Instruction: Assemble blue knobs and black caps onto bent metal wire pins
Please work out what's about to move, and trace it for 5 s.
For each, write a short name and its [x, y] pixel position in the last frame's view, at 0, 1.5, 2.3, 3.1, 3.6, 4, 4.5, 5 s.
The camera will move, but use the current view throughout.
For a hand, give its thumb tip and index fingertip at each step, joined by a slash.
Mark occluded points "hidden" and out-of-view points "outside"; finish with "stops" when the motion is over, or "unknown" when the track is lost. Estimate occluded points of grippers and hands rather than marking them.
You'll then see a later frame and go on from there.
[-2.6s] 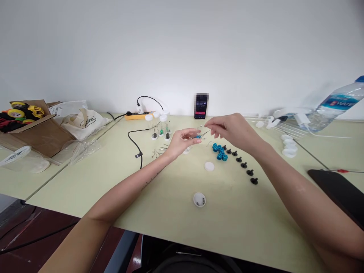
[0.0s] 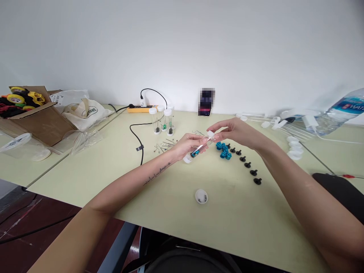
blue knob with wire pin: [195, 153] [176, 124] stops
clear tube with white base: [198, 149] [176, 120] stops
white tube lid: [211, 136] [176, 109] stops
blue metal knob: hidden hidden [223, 156] [192, 161] stops
black stemmed cap: [247, 165] hidden hidden hidden [244, 159] [240, 158] [206, 163] [204, 163]
left hand: [210, 140]/[210, 144] [208, 178]/[207, 172] [207, 212]/[214, 200] [208, 190]/[211, 180] [191, 151]/[192, 151] [190, 152]/[191, 150] [195, 165]/[196, 150] [188, 154]/[191, 146]
right hand: [212, 137]/[208, 134] [176, 115]/[178, 107] [228, 157]/[236, 160] [201, 154]/[208, 158] [247, 158]/[251, 158] [249, 164]/[245, 164] [213, 159]/[214, 164] [197, 138]/[199, 142]

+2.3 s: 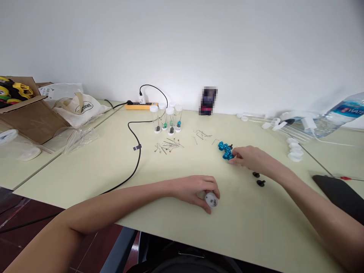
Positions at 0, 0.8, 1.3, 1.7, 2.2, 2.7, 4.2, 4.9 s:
blue metal knob: [227, 157] [196, 163] stops
black stemmed cap: hidden hidden [248, 161] [245, 159] [211, 164] stops
left hand: [213, 216]/[220, 204] [215, 194]/[217, 184] [196, 152]/[197, 152] [194, 153]/[195, 151] [199, 166]/[200, 151] [192, 154]/[195, 147] [168, 145]/[173, 148] [173, 137]/[175, 140]
right hand: [232, 158]/[240, 162] [205, 155]/[213, 159] [250, 160]/[255, 160] [253, 166]/[249, 165] [217, 160]/[218, 166] [199, 138]/[201, 142] [202, 145]/[204, 146] [199, 145]/[200, 145]

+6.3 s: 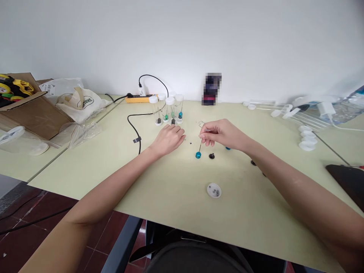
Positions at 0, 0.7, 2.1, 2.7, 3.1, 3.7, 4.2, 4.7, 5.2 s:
bent metal wire pin: [200, 146] [199, 146] [199, 146] [199, 146] [199, 146] [199, 146] [199, 146] [194, 157] [203, 143]
small silver hex key: hidden [219, 129] [215, 184] [215, 186] [215, 185] [217, 177] [221, 172] [216, 161] [211, 153]
white dish of tiny screws: [214, 190] [214, 190] [210, 185] stops
left hand: [184, 136]/[181, 136] [216, 195]/[208, 176] [209, 191]/[212, 185] [209, 192]/[212, 185] [210, 191]/[212, 183] [214, 196]/[210, 181] [192, 149]/[194, 146] [205, 164]/[204, 158] [206, 160]/[210, 153]
right hand: [201, 137]/[203, 141] [215, 130]/[214, 134] [224, 182]/[220, 186] [225, 184]/[219, 188] [229, 183]/[218, 187] [222, 175]/[225, 179] [225, 169]/[228, 175] [222, 161]/[224, 166] [219, 156]/[216, 158]

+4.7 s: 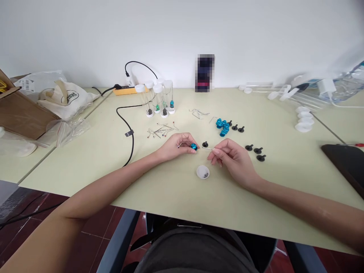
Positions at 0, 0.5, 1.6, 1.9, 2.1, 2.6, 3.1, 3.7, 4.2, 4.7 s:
bent metal wire pin: [185, 146] [192, 131] [194, 130] [195, 131] [196, 132] [195, 136] [199, 137] [194, 132] [192, 135] [191, 132]
small silver hex key: [207, 149] [202, 141] [200, 145] [200, 145] [200, 146] [201, 148] [199, 149] [199, 148] [200, 148] [198, 146]
left hand: [197, 153]/[197, 147] [197, 149]/[202, 141] [195, 147]/[197, 144] [196, 147]/[199, 142] [195, 144]/[198, 143] [196, 149]/[198, 148] [198, 149]/[198, 152] [196, 146]/[196, 151] [196, 150]/[197, 150] [196, 145]/[197, 149]
right hand: [214, 148]/[216, 153] [210, 143]/[208, 146] [206, 148]/[205, 152] [206, 149]/[205, 153] [206, 149]/[205, 153] [206, 149]/[206, 154] [203, 149]/[205, 155] [210, 149]/[206, 150] [209, 150]/[205, 152] [204, 152]/[198, 146]

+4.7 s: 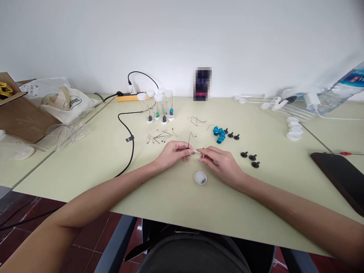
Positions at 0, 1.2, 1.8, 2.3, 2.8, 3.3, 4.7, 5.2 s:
bent metal wire pin: [189, 139] [191, 141] [191, 142] [191, 141] [195, 146] [195, 144] [189, 140] [190, 141]

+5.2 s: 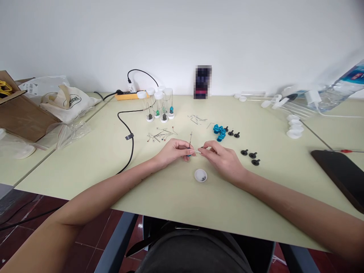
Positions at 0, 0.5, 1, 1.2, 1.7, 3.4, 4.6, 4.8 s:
bent metal wire pin: [191, 139] [190, 143] [188, 139] [189, 141] [190, 139] [198, 143] [197, 141] [195, 140]
clear tube with white base: hidden hidden hidden hidden hidden [281, 103] [179, 110] [180, 111]
right hand: [207, 153]/[200, 152] [204, 152]/[195, 149] [205, 155]/[199, 156] [206, 153]/[199, 152] [205, 155]/[200, 156] [301, 80]/[286, 92] [189, 86]/[187, 93] [186, 90]/[185, 95]

